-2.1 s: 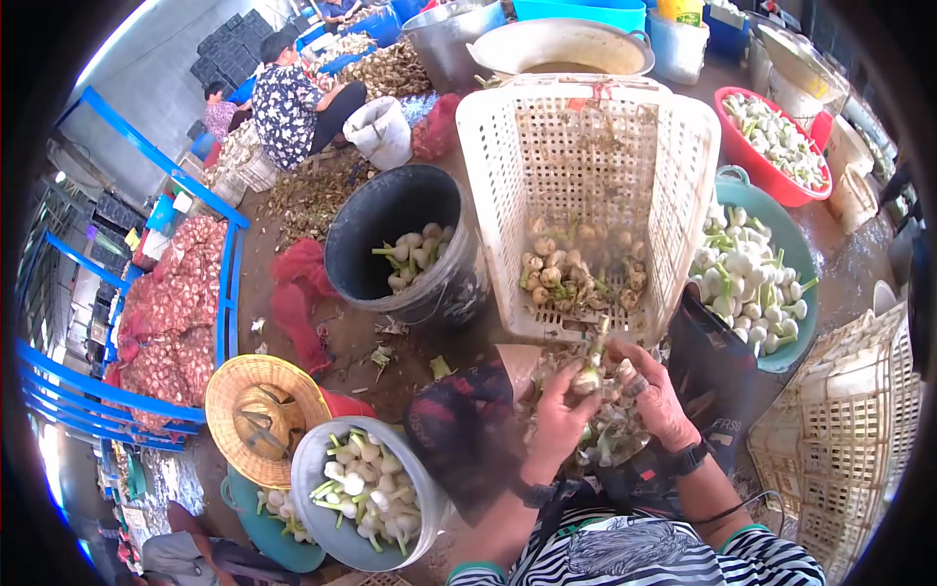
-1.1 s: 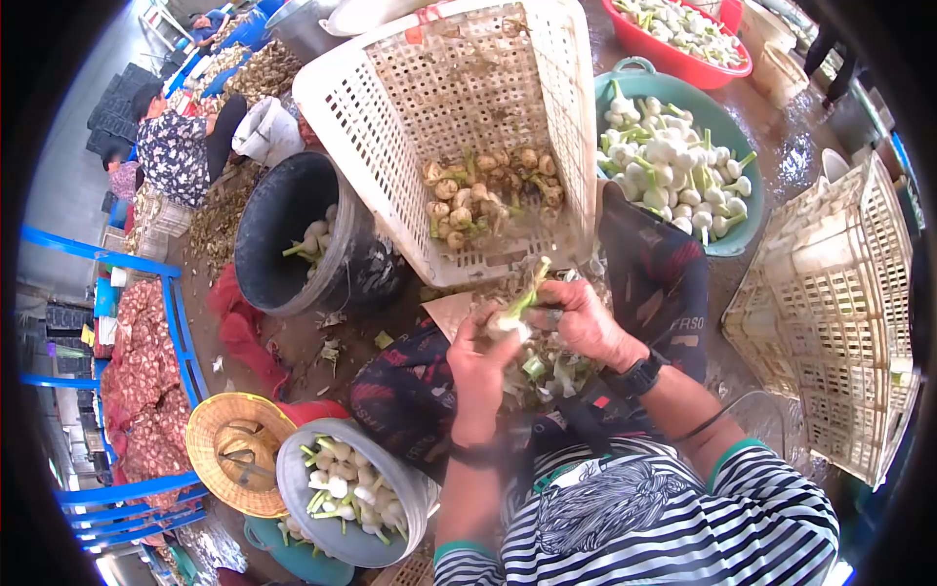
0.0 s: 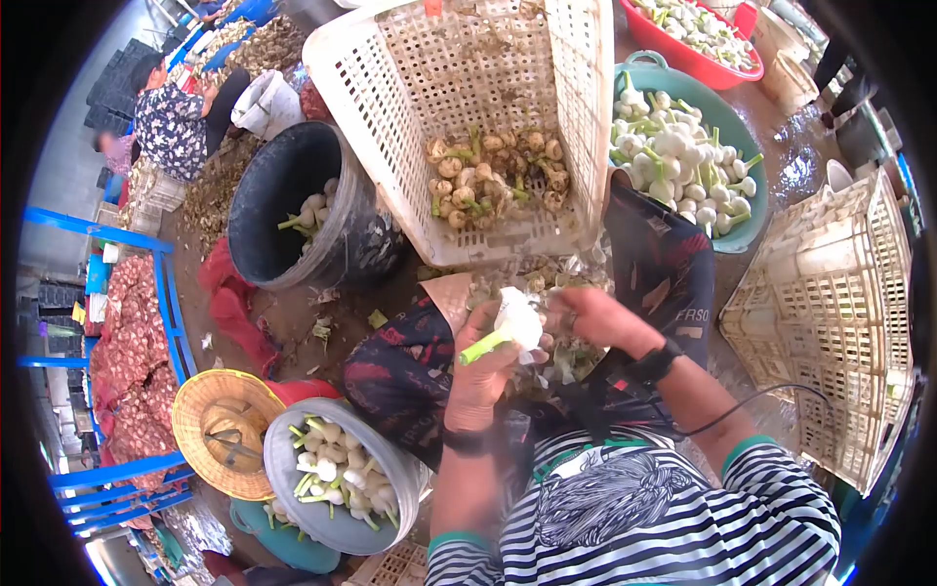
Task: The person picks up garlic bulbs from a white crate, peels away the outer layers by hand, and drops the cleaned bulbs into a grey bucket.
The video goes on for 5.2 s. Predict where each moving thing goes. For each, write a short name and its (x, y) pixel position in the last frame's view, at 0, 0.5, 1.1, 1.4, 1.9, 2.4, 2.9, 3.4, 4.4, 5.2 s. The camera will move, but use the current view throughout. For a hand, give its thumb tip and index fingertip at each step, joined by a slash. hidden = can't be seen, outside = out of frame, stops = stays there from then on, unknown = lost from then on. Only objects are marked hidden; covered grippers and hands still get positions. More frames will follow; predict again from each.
garlic bulb with green stalk: (514, 325) (525, 343) (534, 329) (331, 385) hidden hidden hidden hidden hidden hidden
small garlic bulb with thin pale stalk: hidden hidden hidden hidden hidden (524, 284) (529, 316) (523, 324) (542, 330) (523, 314)
left hand: (519, 339)/(509, 291) (527, 343)/(526, 296) (544, 337)/(504, 280) (343, 395)/(321, 369) unknown
right hand: (567, 320)/(555, 295) (554, 312)/(541, 290) (539, 312)/(532, 299) (527, 258)/(529, 261) unknown

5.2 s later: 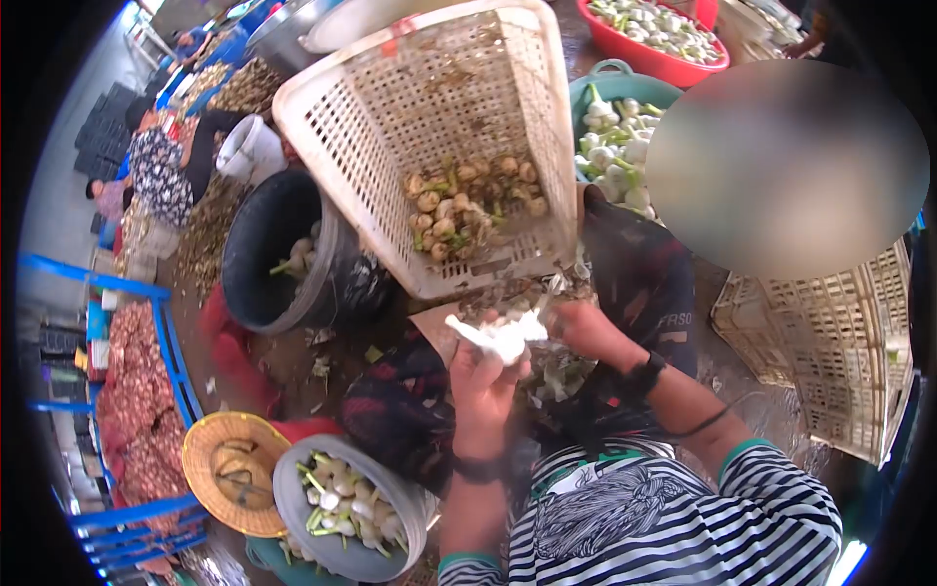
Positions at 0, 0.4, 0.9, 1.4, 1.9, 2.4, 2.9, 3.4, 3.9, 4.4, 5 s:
small garlic bulb with thin pale stalk: (504, 340) (500, 334) (519, 339) (519, 364) (513, 338) (508, 356) (498, 356) (498, 370) (456, 382) (331, 470) hidden
left hand: (494, 353)/(489, 314) (508, 345)/(496, 316) (535, 351)/(512, 324) (521, 377)/(515, 342) (512, 350)/(496, 307) (505, 347)/(501, 316) (479, 340)/(463, 288) (487, 353)/(479, 310) (438, 361)/(417, 298) (328, 459)/(315, 446) (474, 311)/(467, 297)
right hand: (547, 325)/(552, 321) (527, 341)/(517, 325) (560, 355)/(552, 339) (558, 348)/(557, 336) (549, 343)/(535, 321) (537, 375)/(539, 360) (557, 342)/(543, 338) (534, 382)/(530, 369) (561, 330)/(543, 339) (547, 291)/(532, 286) (524, 215)/(523, 207)

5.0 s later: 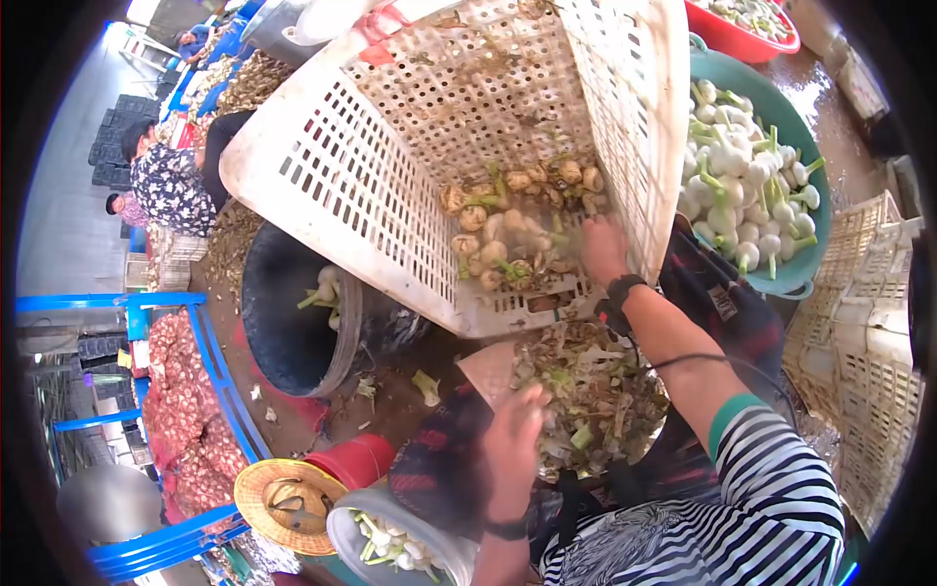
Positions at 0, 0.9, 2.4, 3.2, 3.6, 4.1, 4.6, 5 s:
garlic bulb with pale green stalk: hidden (522, 475) (542, 500) (521, 525) (549, 524) (542, 511) (525, 526) (508, 530)
left hand: (534, 413)/(526, 389) (537, 515)/(490, 486) (528, 559)/(506, 518) (531, 527)/(523, 490) (561, 546)/(555, 497) (544, 507)/(497, 495) (543, 538)/(470, 494) (477, 539)/(486, 497)
right hand: (590, 239)/(588, 228) (555, 456)/(532, 425) (579, 479)/(563, 455) (555, 529)/(516, 523) (562, 508)/(556, 508) (559, 507)/(532, 493) (594, 462)/(581, 448) (555, 541)/(527, 536)

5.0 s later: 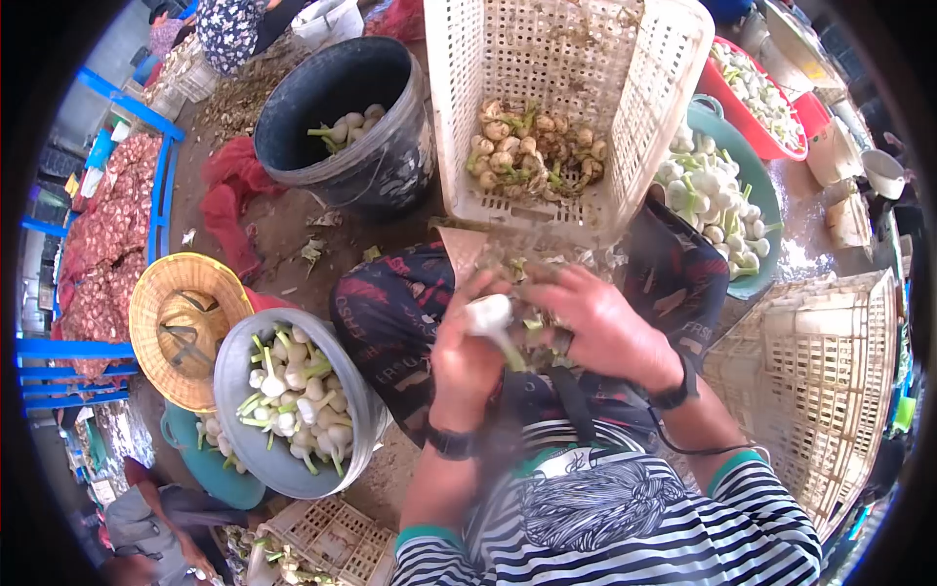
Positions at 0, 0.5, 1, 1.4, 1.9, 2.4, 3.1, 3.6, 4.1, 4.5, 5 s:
garlic bulb with pale green stalk: (490, 316) (343, 268) hidden hidden hidden hidden hidden hidden hidden hidden hidden
large garlic bulb with green stalk: hidden hidden hidden hidden hidden (490, 232) (487, 306) (478, 282) (468, 319) (415, 326) (505, 306)
left hand: (457, 313)/(478, 273) (295, 259)/(331, 228) (342, 94)/(334, 107) (421, 129)/(398, 113) (418, 141)/(402, 126) (523, 244)/(488, 206) (468, 354)/(468, 298) (475, 301)/(469, 282) (444, 295)/(463, 267) (375, 297)/(427, 254) (478, 278)/(492, 240)
right hand: (549, 327)/(529, 299) (557, 538)/(533, 515) (556, 137)/(551, 137) (506, 138)/(510, 137) (516, 166)/(511, 151) (540, 230)/(527, 188) (535, 281)/(517, 254) (541, 290)/(525, 259) (561, 308)/(548, 284) (635, 287)/(609, 260) (530, 324)/(515, 271)

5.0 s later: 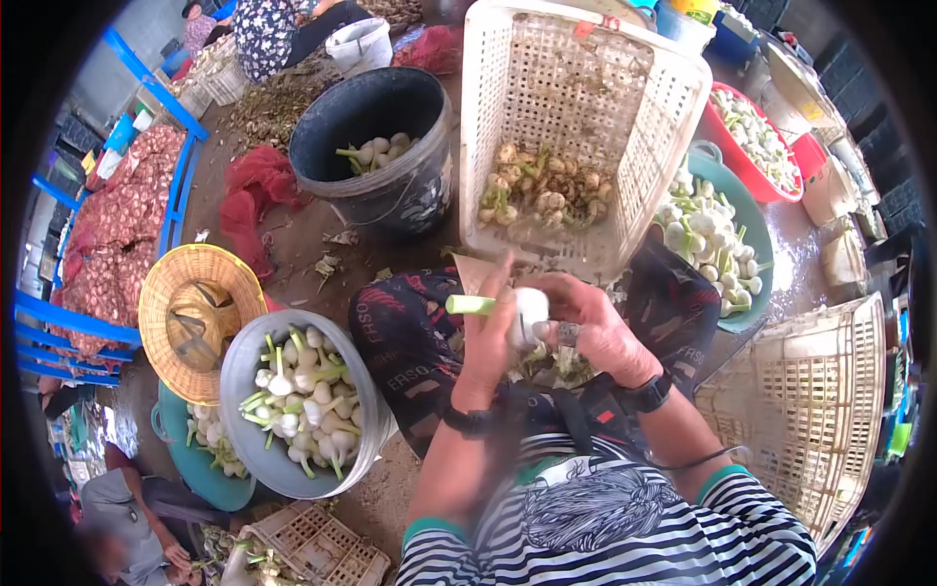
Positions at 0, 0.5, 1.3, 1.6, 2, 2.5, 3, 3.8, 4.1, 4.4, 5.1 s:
large garlic bulb with green stalk: (521, 315) (508, 294) (438, 328) (507, 330) (508, 316) hidden hidden hidden hidden hidden hidden
left hand: (500, 289)/(512, 260) (497, 294)/(504, 276) (409, 306)/(434, 281) (474, 303)/(510, 273) (481, 293)/(514, 264) (556, 288)/(571, 290) (348, 525)/(616, 212) (748, 376)/(864, 302) (688, 238)/(778, 181) (659, 191)/(738, 150) (574, 138)/(627, 141)
right hand: (544, 329)/(532, 286) (551, 315)/(538, 280) (566, 357)/(560, 337) (552, 324)/(538, 291) (574, 366)/(567, 341) (718, 250)/(721, 233) (591, 235)/(572, 214) (636, 282)/(621, 271) (621, 271)/(614, 261) (600, 242)/(594, 233) (548, 201)/(544, 192)

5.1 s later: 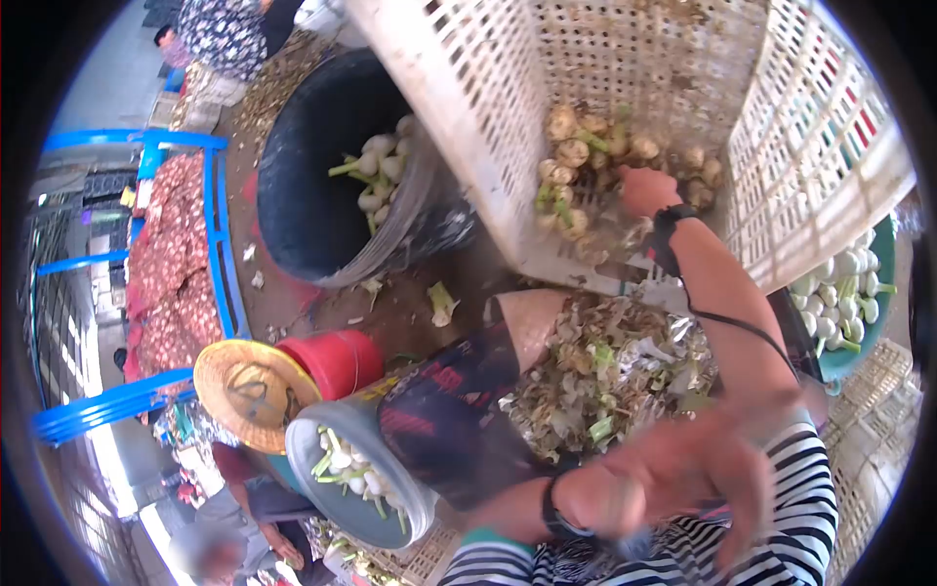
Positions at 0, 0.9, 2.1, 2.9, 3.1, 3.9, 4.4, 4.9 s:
large garlic bulb with thick green stalk: hidden (582, 462) (571, 488) (554, 496) (541, 486) (524, 517) (546, 507) (444, 559)
left hand: (621, 493)/(792, 368) (611, 468)/(569, 440) (531, 454)/(567, 459) (508, 499)/(551, 501) (492, 482)/(530, 493) (528, 520)/(516, 504) (499, 552)/(496, 536) (400, 547)/(400, 505)
right hand: (630, 197)/(625, 177) (600, 468)/(612, 416) (717, 459)/(701, 440) (608, 496)/(613, 495) (652, 507)/(654, 475) (551, 551)/(552, 503) (593, 471)/(582, 452) (541, 574)/(540, 534)

